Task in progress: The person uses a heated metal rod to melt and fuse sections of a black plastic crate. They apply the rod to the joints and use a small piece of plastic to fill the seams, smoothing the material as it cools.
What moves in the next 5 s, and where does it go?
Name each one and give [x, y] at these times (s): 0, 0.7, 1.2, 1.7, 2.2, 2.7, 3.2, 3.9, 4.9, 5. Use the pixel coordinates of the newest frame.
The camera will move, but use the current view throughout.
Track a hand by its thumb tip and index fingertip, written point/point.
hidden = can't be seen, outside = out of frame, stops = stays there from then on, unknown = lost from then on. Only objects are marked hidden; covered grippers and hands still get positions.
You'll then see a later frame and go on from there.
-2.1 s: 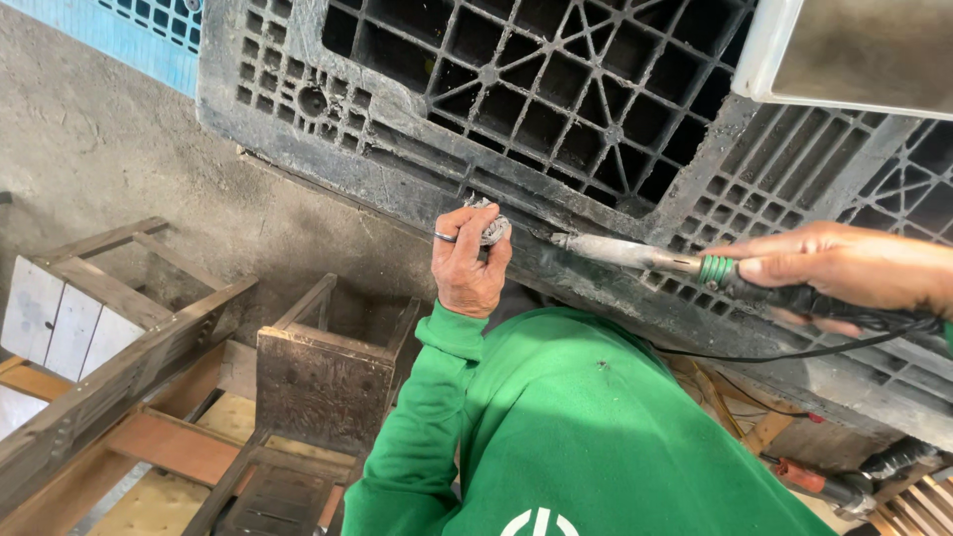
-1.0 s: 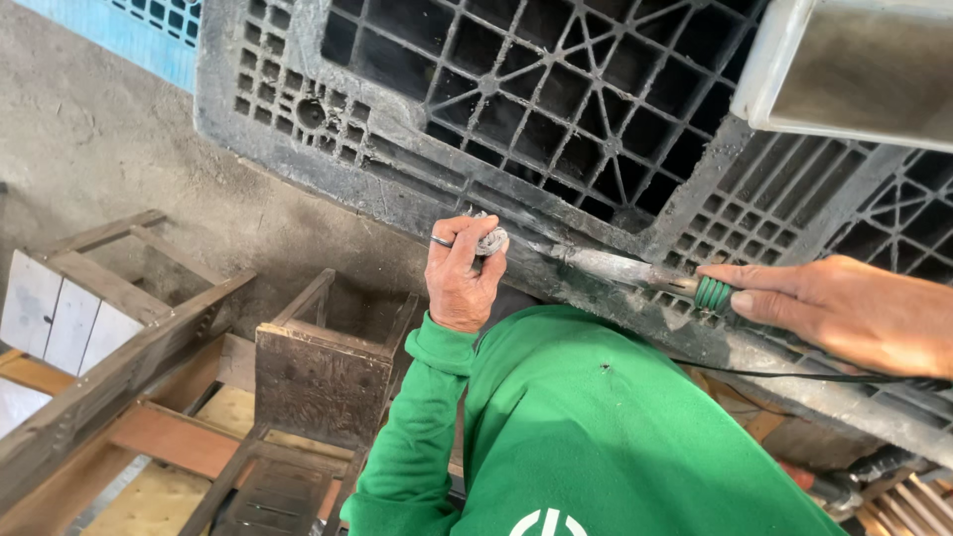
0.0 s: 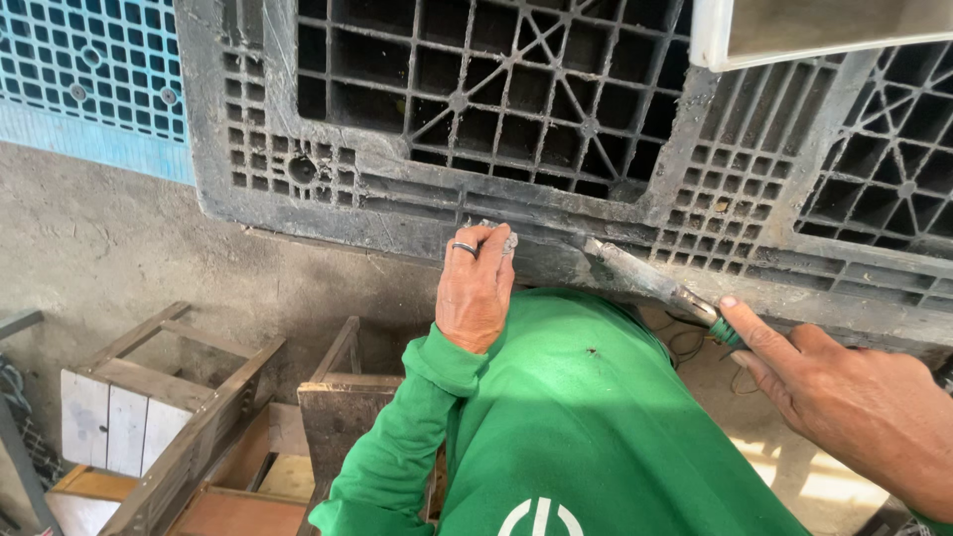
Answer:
soldering iron with green and black handle: [697, 307] [715, 322] [700, 294] [714, 291] [685, 286] [708, 302] [665, 295] [682, 274] [686, 309] [678, 306]
crumpled gray rag: [506, 241] [545, 244] [543, 253] [540, 252] [543, 256] stops
left hand: [509, 258]/[506, 228] [540, 254]/[545, 234] [544, 264]/[545, 244] [542, 265]/[544, 243] [541, 266]/[547, 249] [539, 269]/[544, 251] stops
right hand: [750, 376]/[737, 305] [764, 381]/[748, 311] [742, 346]/[727, 274] [753, 356]/[738, 288] [727, 346]/[709, 274] [749, 362]/[734, 295] [697, 356]/[692, 286] [725, 320]/[710, 255] [717, 366]/[717, 308] [703, 365]/[708, 306]

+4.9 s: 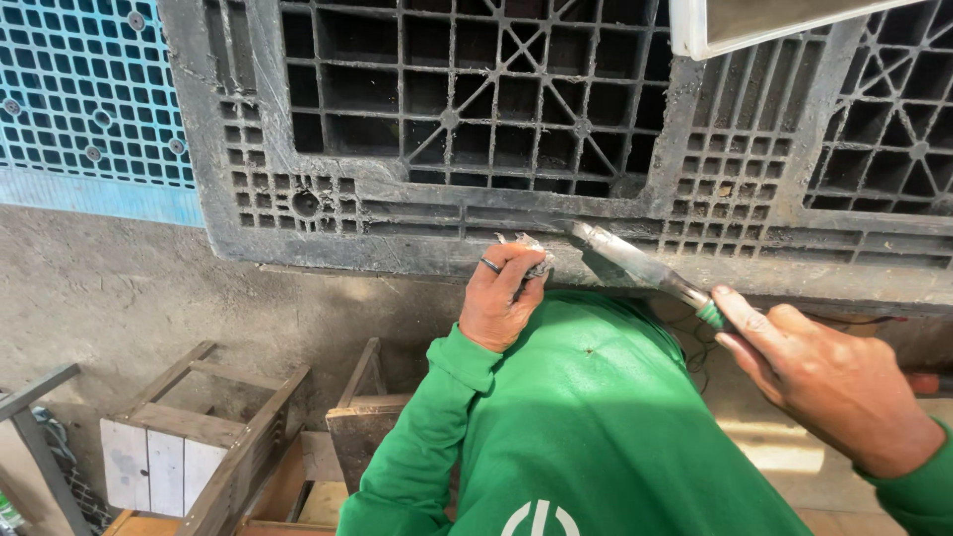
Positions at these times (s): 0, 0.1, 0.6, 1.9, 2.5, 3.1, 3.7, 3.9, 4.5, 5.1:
soldering iron with green and black handle: [688, 293] [681, 291] [658, 290] [690, 301] [746, 294] [745, 289] [754, 260] [758, 255] [752, 292] [767, 275]
crumpled gray rag: [538, 261] [539, 261] [533, 264] [616, 242] [543, 241] [534, 233] [536, 232] [541, 234] [539, 229] [543, 226]
left hand: [538, 275]/[540, 256] [537, 276]/[540, 257] [534, 277]/[535, 261] [613, 246]/[619, 227] [547, 244]/[538, 231] [542, 235]/[532, 226] [546, 233]/[535, 224] [549, 237]/[535, 224] [548, 232]/[538, 220] [552, 233]/[542, 218]
right hand: [726, 347]/[719, 289] [713, 347]/[710, 288] [686, 337]/[688, 283] [682, 350]/[692, 314] [782, 347]/[773, 288] [790, 351]/[781, 271] [807, 299]/[779, 239] [810, 291]/[782, 233] [792, 344]/[790, 278] [812, 323]/[798, 263]

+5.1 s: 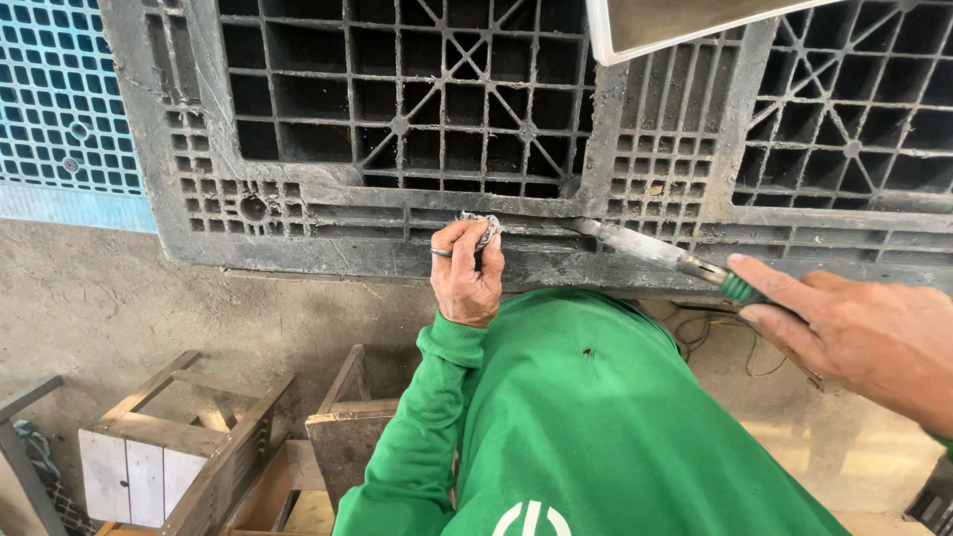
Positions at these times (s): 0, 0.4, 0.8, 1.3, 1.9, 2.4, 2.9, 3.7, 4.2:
soldering iron with green and black handle: [709, 272] [694, 289] [659, 294] [664, 256] [665, 240] [680, 277] [644, 237] [886, 269] outside
crumpled gray rag: [487, 231] [479, 227] [461, 181] [456, 176] [455, 167] [540, 179] [561, 171] [803, 260] outside
left hand: [497, 238]/[485, 222] [489, 235]/[479, 219] [468, 188]/[457, 173] [465, 182]/[453, 167] [463, 177]/[453, 160] [531, 199]/[533, 174] [566, 176]/[560, 169] [817, 276]/[816, 245] outside
right hand: [751, 319]/[738, 260] [728, 343]/[724, 280] [681, 353]/[691, 287] [796, 327]/[716, 257] [810, 315]/[719, 235] [694, 346]/[706, 291] [625, 296]/[631, 261] [844, 322]/[853, 294] outside

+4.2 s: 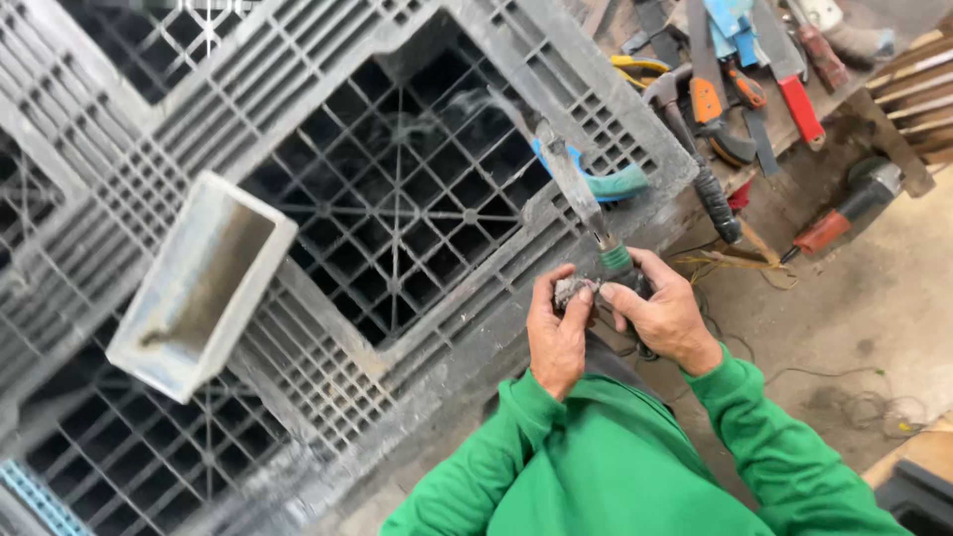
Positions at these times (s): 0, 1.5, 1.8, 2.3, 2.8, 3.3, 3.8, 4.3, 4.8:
soldering iron with green and black handle: [602, 234] outside [772, 41] [784, 55] [817, 14] [840, 20] [786, 26] [748, 68] [777, 38]
crumpled gray rag: [573, 293] [663, 30] [629, 22] outside outside outside outside outside outside
yellow-handled pliers: hidden [593, 27] [593, 27] [593, 27] [593, 27] [593, 27] [630, 50] [649, 38] outside
rusty saw with orange handle: [703, 82] [703, 82] [657, 65] [698, 21] outside outside stops
dark gray plastic strip: hidden outside outside outside outside outside [625, 5] stops
left hand: [587, 295]/[575, 272] [672, 14]/[651, 12] [669, 4]/[626, 25] outside outside outside [628, 35]/[595, 80] [665, 19]/[630, 57] outside
right hand: [606, 293]/[607, 264] [771, 16]/outside [763, 88]/[769, 67] [763, 92]/[770, 77] [799, 47]/[807, 32] [824, 55]/[826, 43] [781, 65]/[781, 44] [747, 103]/[734, 94] [766, 69]/[762, 58]

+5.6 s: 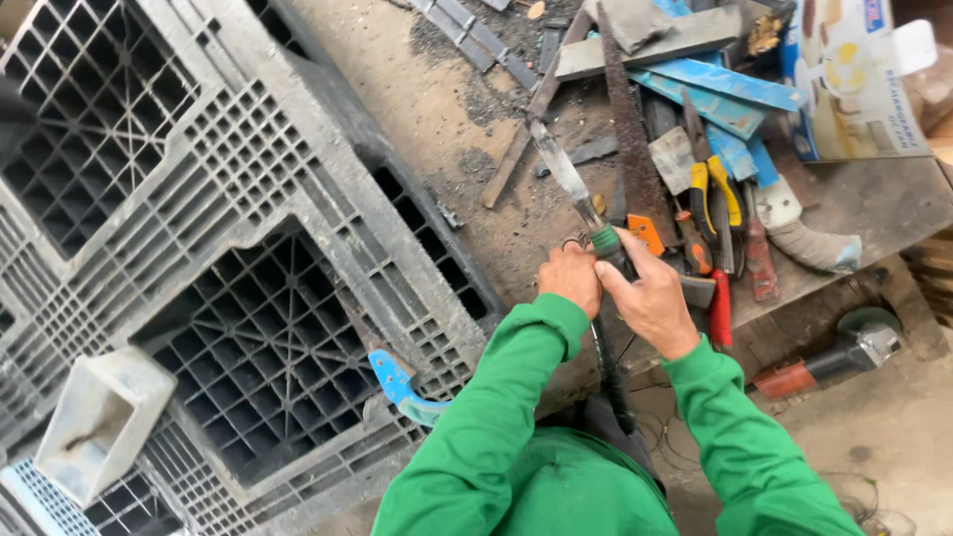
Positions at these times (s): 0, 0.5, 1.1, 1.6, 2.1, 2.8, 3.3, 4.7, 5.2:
soldering iron with green and black handle: [591, 219] [629, 240] [612, 254] [629, 277] [461, 354] [410, 489] outside [576, 493] [508, 504]
crumpled gray rag: [585, 268] [567, 309] [518, 221] [520, 240] [332, 406] [223, 439] [159, 459] [159, 459] hidden
black plastic pallet crate: [127, 298] [127, 298] [127, 298] [127, 298] [127, 298] [127, 298] [234, 516] [250, 514] [254, 534]
black-handled claw hammer: [600, 342] [565, 286] [599, 407] stops
left hand: [596, 274]/[592, 260] [596, 323]/[561, 279] [530, 216]/[522, 203] [522, 255]/[514, 219] [336, 410]/[312, 398] [273, 511]/[263, 499] [434, 509]/[408, 475] [438, 455]/[423, 419] [423, 515]/[434, 491]
right hand: [604, 267]/[611, 231] [617, 286]/[623, 278] [598, 300]/[605, 279] [614, 331]/[618, 316] [486, 415]/[482, 379] outside/[424, 502] outside [554, 534]/[564, 512] outside/[508, 518]

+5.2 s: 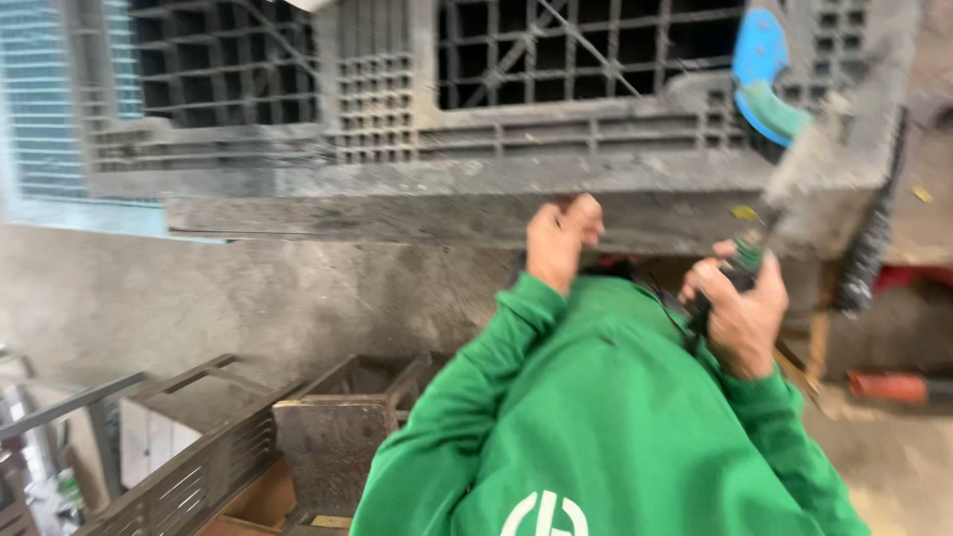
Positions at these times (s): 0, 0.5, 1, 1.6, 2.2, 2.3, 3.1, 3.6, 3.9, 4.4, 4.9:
soldering iron with green and black handle: [761, 229] [798, 239] [814, 253] [624, 265] [444, 262] [439, 263] [431, 258] [420, 262] [424, 260] [418, 262] [428, 260]
black plastic pallet crate: [402, 82] [412, 79] [419, 70] [407, 99] stops
left hand: [596, 205]/[597, 204] [579, 151]/[618, 147] [584, 165]/[612, 163] [416, 217]/[407, 201] [383, 145]/[388, 123] [388, 140]/[388, 120] [377, 144]/[375, 126] [374, 174]/[376, 132] [371, 178]/[376, 133] [360, 183]/[341, 120] [371, 197]/[348, 121]
right hand: [706, 269]/[726, 252] [732, 280]/[754, 262] [746, 290]/[767, 272] [616, 316]/[633, 273] [428, 300]/[460, 267] [421, 300]/[456, 272] [410, 292]/[446, 263] stops

